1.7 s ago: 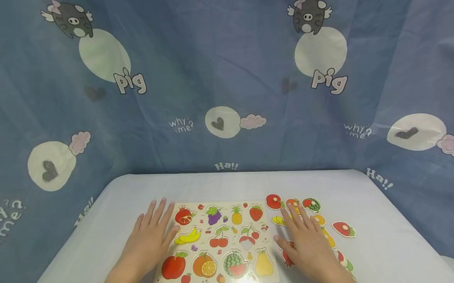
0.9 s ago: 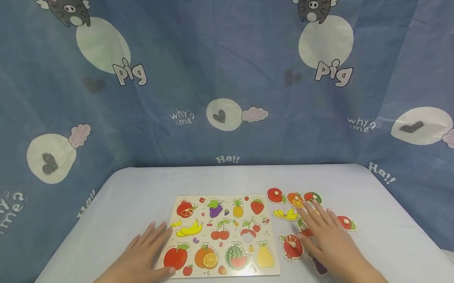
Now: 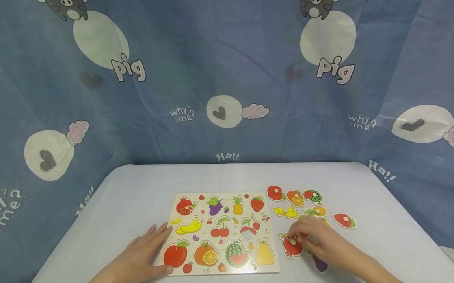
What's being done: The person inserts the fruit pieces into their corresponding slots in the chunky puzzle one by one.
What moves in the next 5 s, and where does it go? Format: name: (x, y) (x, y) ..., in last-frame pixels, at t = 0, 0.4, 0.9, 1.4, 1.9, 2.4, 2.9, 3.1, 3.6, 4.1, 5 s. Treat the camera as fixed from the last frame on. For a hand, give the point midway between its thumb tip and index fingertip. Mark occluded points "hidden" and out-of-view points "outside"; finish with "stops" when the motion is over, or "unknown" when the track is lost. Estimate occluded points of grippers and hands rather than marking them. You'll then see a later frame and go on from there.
red pomegranate puzzle piece: (292, 245) (292, 246) (292, 246) (292, 246) (291, 243) (284, 237) (274, 233) (270, 232) (261, 229) (246, 223) (225, 209)
right hand: (285, 237) (282, 242) (283, 244) (284, 244) (285, 242) (278, 237) (268, 233) (264, 231) (255, 229) (242, 224) (220, 210)

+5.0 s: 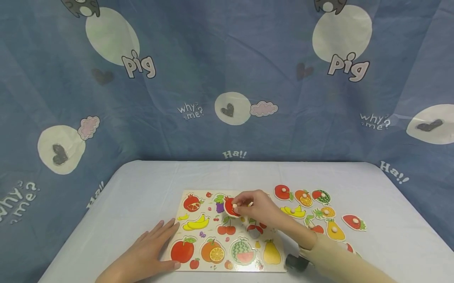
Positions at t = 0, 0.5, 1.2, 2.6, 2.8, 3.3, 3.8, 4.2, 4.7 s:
red pomegranate puzzle piece: (232, 207) (221, 199) (202, 196) (190, 203) stops
right hand: (227, 207) (216, 199) (197, 196) (184, 203) (185, 202) (186, 196) (203, 190) (220, 189) (244, 184)

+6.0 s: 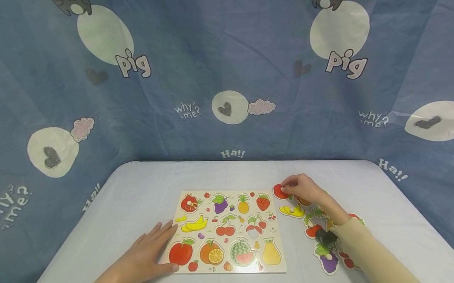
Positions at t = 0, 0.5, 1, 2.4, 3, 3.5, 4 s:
red apple puzzle piece: (281, 192) (280, 191) (280, 191) (257, 196) (238, 205) (222, 216) (205, 232)
right hand: (274, 188) (273, 190) (272, 189) (249, 195) (231, 203) (216, 214) (198, 230)

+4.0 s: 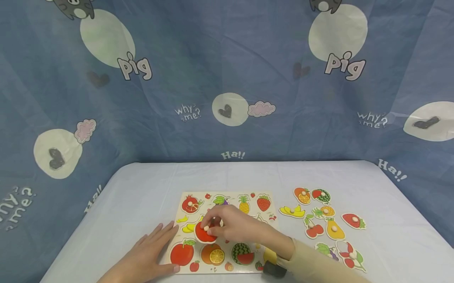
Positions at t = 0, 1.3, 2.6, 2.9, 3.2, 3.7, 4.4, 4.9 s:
red apple puzzle piece: (206, 232) (180, 256) stops
right hand: (199, 230) (174, 251) (185, 238) (191, 231) (203, 229) (222, 221) (254, 208) (274, 205)

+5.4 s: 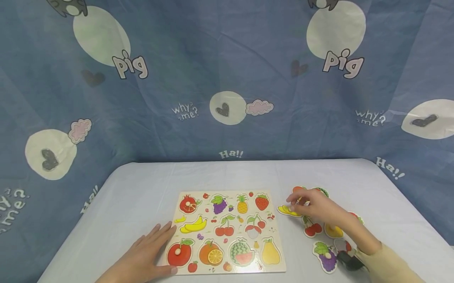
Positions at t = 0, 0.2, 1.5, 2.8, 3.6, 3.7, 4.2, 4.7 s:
yellow banana puzzle piece: (289, 211) (289, 210) (286, 209) (262, 211) (241, 213) (237, 214) (221, 217) (204, 221)
right hand: (282, 206) (282, 207) (281, 209) (257, 210) (236, 212) (232, 213) (217, 216) (201, 219)

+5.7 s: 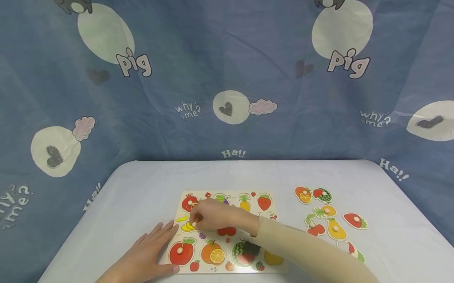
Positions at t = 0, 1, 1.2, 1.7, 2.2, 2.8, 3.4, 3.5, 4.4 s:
right hand: (188, 226) (188, 221) (190, 220) (206, 213) (230, 200) (258, 193) (279, 187) (283, 185) (294, 190)

